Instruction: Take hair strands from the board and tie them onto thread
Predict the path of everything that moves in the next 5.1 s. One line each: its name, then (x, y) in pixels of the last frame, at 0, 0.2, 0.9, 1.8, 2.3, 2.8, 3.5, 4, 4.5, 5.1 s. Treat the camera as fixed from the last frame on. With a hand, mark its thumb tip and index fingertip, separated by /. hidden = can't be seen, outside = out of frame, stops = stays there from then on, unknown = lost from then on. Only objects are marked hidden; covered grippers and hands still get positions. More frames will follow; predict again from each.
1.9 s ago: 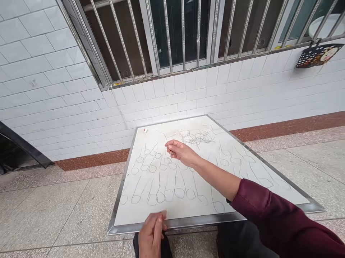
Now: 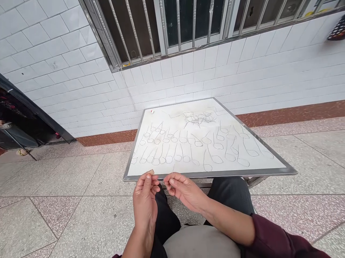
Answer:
thin pale strand: (161, 180) (161, 179) (167, 185) (172, 186) (175, 185) (176, 188) (180, 200) (178, 197) (178, 199) (167, 193)
left hand: (151, 175)/(151, 173) (146, 175)/(148, 174) (156, 178)/(157, 183) (172, 183)/(174, 178) (170, 181)/(165, 169) (172, 183)/(163, 168) (179, 193)/(169, 174) (177, 192)/(165, 172) (180, 197)/(169, 176) (169, 191)/(156, 173)
right hand: (170, 180)/(166, 182) (170, 179)/(166, 181) (174, 183)/(169, 175) (178, 187)/(174, 189) (178, 181)/(176, 186) (179, 184)/(177, 187) (174, 191)/(173, 190) (173, 185)/(175, 187) (177, 175)/(180, 176) (179, 182)/(175, 183)

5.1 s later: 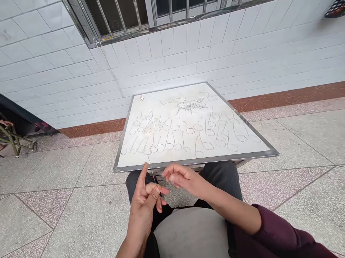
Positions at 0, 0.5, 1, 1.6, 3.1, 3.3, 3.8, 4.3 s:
thin pale strand: (157, 186) (160, 189) (164, 181) (164, 182) (165, 183) (164, 182) (166, 185) (153, 181)
left hand: (159, 185)/(144, 166) (164, 187)/(152, 169) (160, 185)/(154, 166) (164, 185)/(155, 166) (162, 182)/(154, 165) (162, 182)/(154, 165) (162, 184)/(154, 164) (153, 182)/(144, 165)
right hand: (170, 174)/(165, 175) (163, 190)/(158, 191) (165, 178)/(164, 178) (164, 175)/(164, 176) (162, 180)/(163, 180) (161, 178)/(162, 180) (163, 166)/(165, 167) (170, 170)/(171, 168)

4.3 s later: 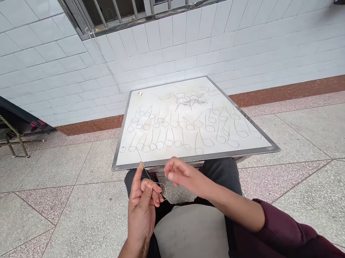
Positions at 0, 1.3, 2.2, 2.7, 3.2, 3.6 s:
right hand: (168, 169)/(170, 168) (166, 181)/(162, 187) (167, 181)/(161, 188) (162, 186)/(163, 182) (165, 186)/(163, 178) (165, 185)/(163, 182)

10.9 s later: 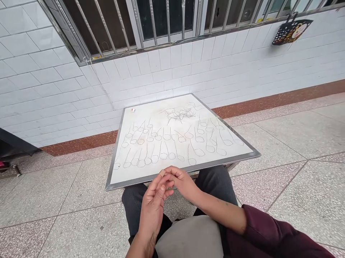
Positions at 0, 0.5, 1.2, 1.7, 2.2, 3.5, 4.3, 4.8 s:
thin pale strand: (166, 182) (172, 181) (184, 183) (162, 184) (159, 176) (158, 182) (164, 191) (165, 193)
left hand: (162, 183)/(163, 172) (172, 184)/(173, 177) (172, 187)/(170, 177) (162, 182)/(162, 177) (143, 177)/(144, 172) (151, 182)/(151, 175) (166, 190)/(169, 198) (169, 191)/(172, 200)
right hand: (165, 176)/(163, 177) (164, 178)/(161, 177) (165, 183)/(159, 184) (161, 191)/(159, 194) (178, 167)/(175, 167) (173, 178)/(167, 179) (173, 196)/(161, 189) (174, 197)/(164, 193)

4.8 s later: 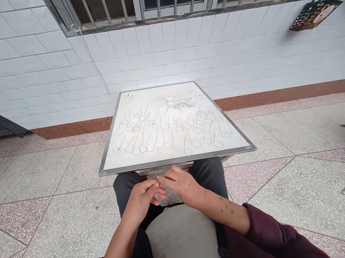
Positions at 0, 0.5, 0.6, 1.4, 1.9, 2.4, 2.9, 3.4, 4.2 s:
thin pale strand: (158, 182) (159, 185) (158, 185) (157, 181) (163, 185) (168, 187) (167, 197) (177, 206) (168, 194)
left hand: (162, 181)/(165, 189) (165, 185)/(169, 194) (164, 186)/(168, 194) (160, 184)/(164, 194) (166, 187)/(170, 193) (171, 197)/(174, 204) (172, 205)/(174, 211) (180, 206)/(183, 211) (166, 195)/(169, 197)
right hand: (166, 186)/(157, 182) (159, 183)/(157, 183) (158, 183)/(157, 186) (160, 177)/(158, 181) (162, 173)/(163, 176) (170, 163)/(172, 166) (167, 201)/(168, 200) (173, 191)/(175, 185) (178, 191)/(178, 195)

